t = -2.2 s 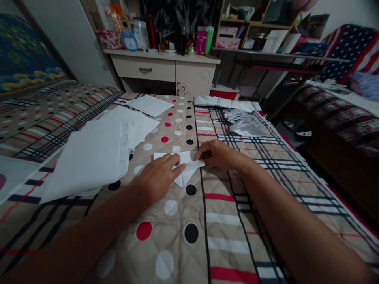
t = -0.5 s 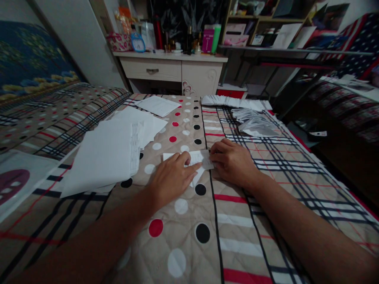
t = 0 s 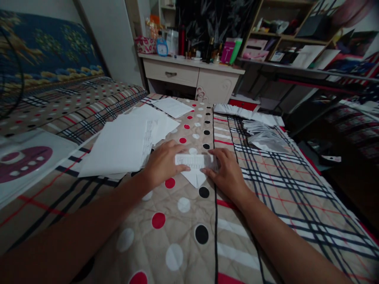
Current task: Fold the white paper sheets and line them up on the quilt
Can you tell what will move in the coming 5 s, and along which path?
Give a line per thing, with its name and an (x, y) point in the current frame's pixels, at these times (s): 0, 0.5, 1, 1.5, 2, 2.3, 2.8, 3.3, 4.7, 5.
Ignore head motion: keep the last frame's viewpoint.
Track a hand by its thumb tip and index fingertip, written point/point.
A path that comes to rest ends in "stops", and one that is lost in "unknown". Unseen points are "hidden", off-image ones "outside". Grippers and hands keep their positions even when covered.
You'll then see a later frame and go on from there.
folded white paper sheet: (195, 166) (198, 158) (196, 157) (198, 173) (195, 178) (200, 179) (198, 167) (198, 151) (199, 169) (200, 172)
left hand: (188, 168)/(188, 152) (191, 159)/(180, 133) (194, 155)/(193, 150) (199, 162)/(194, 150) (198, 156)/(192, 156) (197, 160)/(191, 160) (192, 154)/(186, 155) (187, 147)/(180, 150) (198, 159)/(201, 159) (198, 162)/(202, 160)
right hand: (205, 168)/(208, 154) (206, 163)/(213, 151) (202, 165)/(199, 162) (197, 173)/(194, 170) (201, 165)/(198, 162) (202, 162)/(199, 162) (194, 170)/(195, 163) (209, 157)/(216, 148) (202, 165)/(198, 165) (205, 160)/(206, 163)

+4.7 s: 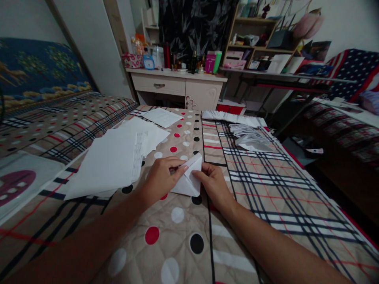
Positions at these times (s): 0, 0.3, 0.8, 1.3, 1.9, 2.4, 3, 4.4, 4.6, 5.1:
folded white paper sheet: (189, 176) (191, 179) (193, 179) (194, 178) (194, 178) (193, 176) (194, 178) (188, 173) (189, 172) (196, 154)
left hand: (188, 167)/(191, 166) (189, 170)/(192, 167) (189, 172)/(193, 169) (191, 172)/(193, 171) (192, 170)/(192, 169) (190, 165)/(188, 163) (189, 175)/(192, 175) (173, 195)/(183, 187) (175, 198)/(183, 190) (179, 153)/(177, 149)
right hand: (192, 172)/(189, 172) (195, 166)/(197, 169) (200, 164)/(202, 171) (201, 164)/(202, 173) (200, 166)/(202, 172) (200, 166)/(203, 172) (197, 159)/(202, 170) (195, 173)/(200, 152) (197, 172)/(204, 150) (204, 158)/(210, 150)

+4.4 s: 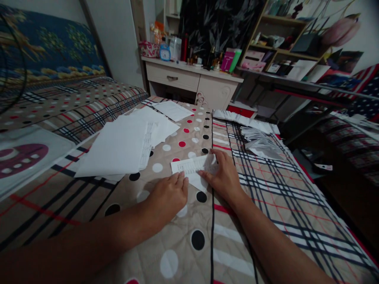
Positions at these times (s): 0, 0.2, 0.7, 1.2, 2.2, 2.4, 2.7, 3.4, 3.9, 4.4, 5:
folded white paper sheet: (194, 170) (196, 168) (206, 152) (203, 157) (186, 161) (189, 158) (199, 146) (202, 161) (201, 158) stops
left hand: (177, 188)/(187, 182) (179, 192)/(187, 185) (190, 148)/(186, 144) (204, 154)/(199, 142) (185, 133)/(181, 142) (186, 135)/(184, 142) (187, 145)/(185, 140) (201, 182)/(205, 169) (194, 164)/(195, 166) (192, 158)/(190, 160) (192, 159)/(186, 162)
right hand: (201, 170)/(209, 150) (204, 169)/(213, 149) (215, 156)/(221, 149) (210, 159)/(214, 157) (192, 184)/(192, 183) (192, 179)/(193, 180) (215, 158)/(215, 157) (222, 169)/(214, 166) (215, 164)/(215, 166) (215, 159)/(217, 160) (215, 158)/(221, 162)

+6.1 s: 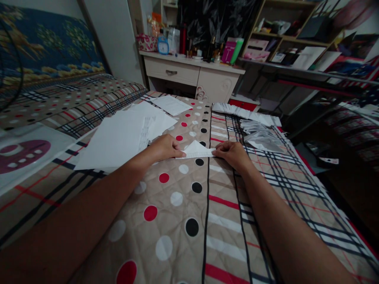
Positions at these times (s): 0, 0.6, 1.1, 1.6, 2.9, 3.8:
left hand: (185, 156)/(178, 155) (185, 154)/(178, 156) (185, 155)/(179, 154) (183, 155)/(198, 160) (180, 162)/(192, 154) (183, 142)/(185, 142)
right hand: (214, 153)/(217, 155) (214, 152)/(215, 155) (214, 152)/(216, 153) (217, 153)/(210, 154) (217, 159)/(212, 152) (210, 148)/(211, 150)

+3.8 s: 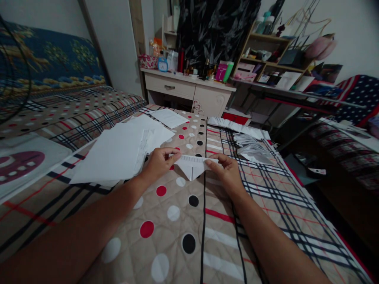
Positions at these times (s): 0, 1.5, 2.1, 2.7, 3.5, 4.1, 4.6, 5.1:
folded white paper sheet: (192, 166) (198, 171) (192, 168) (187, 151) (182, 168) (189, 192) (178, 165) (181, 167)
left hand: (180, 155)/(182, 154) (182, 158)/(185, 159) (178, 151)/(177, 154) (184, 147)/(187, 150) (183, 149)/(179, 153) (173, 140)/(169, 148) (181, 146)/(176, 153) (181, 145)/(178, 156)
right hand: (206, 161)/(207, 163) (210, 166)/(209, 167) (208, 168)/(209, 171) (196, 164)/(196, 169) (188, 180)/(198, 182) (184, 181)/(199, 191) (185, 177)/(196, 189) (191, 170)/(192, 183)

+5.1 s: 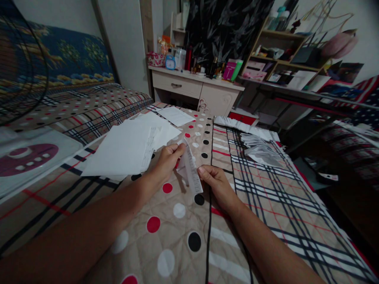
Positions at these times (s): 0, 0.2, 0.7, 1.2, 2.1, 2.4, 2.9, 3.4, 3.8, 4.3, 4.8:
folded white paper sheet: (188, 166) (187, 170) (201, 165) (199, 165) (202, 166) (203, 168) (209, 166) (206, 168) (200, 157) (202, 161) (200, 166)
left hand: (189, 144)/(185, 154) (191, 145)/(188, 156) (203, 160)/(200, 156) (203, 159)/(197, 156) (197, 161)/(197, 157) (193, 162)/(199, 157) (203, 164)/(207, 164) (196, 172)/(200, 169) (198, 168)/(192, 172) (204, 171)/(203, 157) (202, 163)/(202, 162)
right hand: (198, 169)/(198, 182) (193, 174)/(196, 182) (206, 165)/(206, 175) (207, 163)/(203, 171) (208, 163)/(206, 169) (199, 169)/(199, 161) (209, 167)/(210, 168) (213, 167)/(213, 169) (214, 160)/(211, 163) (205, 165)/(210, 161) (204, 167)/(206, 162)

